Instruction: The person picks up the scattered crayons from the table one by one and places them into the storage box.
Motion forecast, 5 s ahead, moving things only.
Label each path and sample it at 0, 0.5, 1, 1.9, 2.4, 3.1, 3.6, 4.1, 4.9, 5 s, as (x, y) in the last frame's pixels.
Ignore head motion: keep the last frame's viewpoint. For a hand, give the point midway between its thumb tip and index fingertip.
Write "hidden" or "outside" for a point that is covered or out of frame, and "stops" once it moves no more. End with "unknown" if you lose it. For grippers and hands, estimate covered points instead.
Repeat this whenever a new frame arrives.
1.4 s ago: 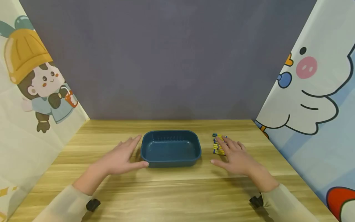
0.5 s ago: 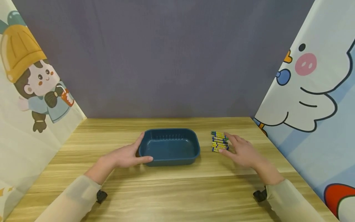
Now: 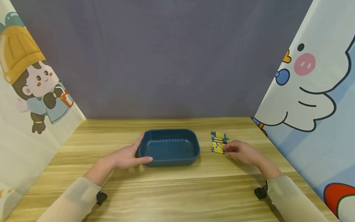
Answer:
light green crayon with yellow wrapper: (219, 151) (220, 153) (217, 149) (181, 135) (162, 136) (156, 144) (157, 146) (156, 145) stops
right hand: (226, 154) (224, 156) (222, 151) (185, 136) (165, 136) (158, 145) (158, 147) (159, 146) stops

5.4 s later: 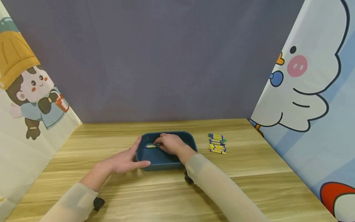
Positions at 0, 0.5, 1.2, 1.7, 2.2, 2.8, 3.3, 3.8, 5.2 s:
teal crayon with yellow wrapper: (215, 136) (215, 136) (215, 136) (215, 136) (216, 134) (219, 134) (207, 130) (188, 132) (151, 144)
right hand: (157, 146) (156, 147) (177, 127) (218, 131) (221, 134) (225, 135) (213, 132) (193, 133) (155, 144)

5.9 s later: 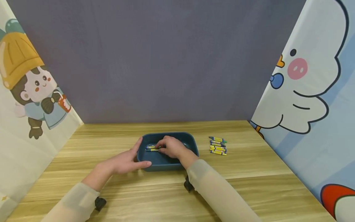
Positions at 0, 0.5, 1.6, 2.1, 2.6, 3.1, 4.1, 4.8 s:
dark blue crayon with yellow wrapper: (216, 139) (216, 139) (216, 139) (216, 139) (216, 139) (219, 137) (202, 129) (161, 139)
right hand: (157, 151) (157, 151) (163, 140) (206, 134) (222, 137) (226, 137) (208, 131) (167, 140)

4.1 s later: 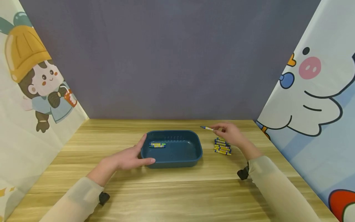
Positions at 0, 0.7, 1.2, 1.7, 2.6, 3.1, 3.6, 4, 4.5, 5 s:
dark blue crayon with yellow wrapper: (208, 128) (166, 137) (153, 141) (156, 146) (157, 149) stops
right hand: (214, 130) (172, 138) (158, 143) (161, 146) (162, 150) (160, 145) (193, 132) (225, 136) (230, 140) (234, 140)

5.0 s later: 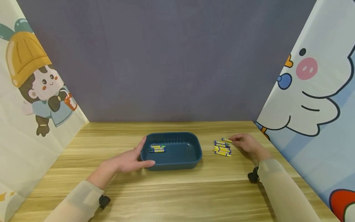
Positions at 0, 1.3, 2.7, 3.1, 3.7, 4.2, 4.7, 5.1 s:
green crayon with yellow wrapper: (229, 141) (172, 141) (158, 154) stops
right hand: (233, 142) (176, 142) (161, 155) (161, 155) (168, 142) (203, 135) (224, 142) (226, 143)

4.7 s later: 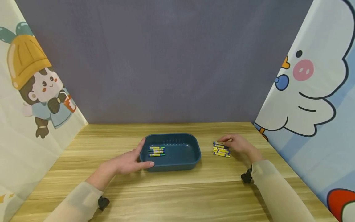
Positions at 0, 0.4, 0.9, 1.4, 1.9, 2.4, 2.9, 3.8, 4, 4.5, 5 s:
dark crayon with yellow wrapper: (221, 144) (221, 143) (225, 142) (222, 139) (203, 137) (179, 144) (157, 147) stops
right hand: (223, 143) (225, 144) (228, 144) (225, 140) (208, 138) (183, 145) (162, 148) (162, 147) (162, 147) (161, 146) (167, 140)

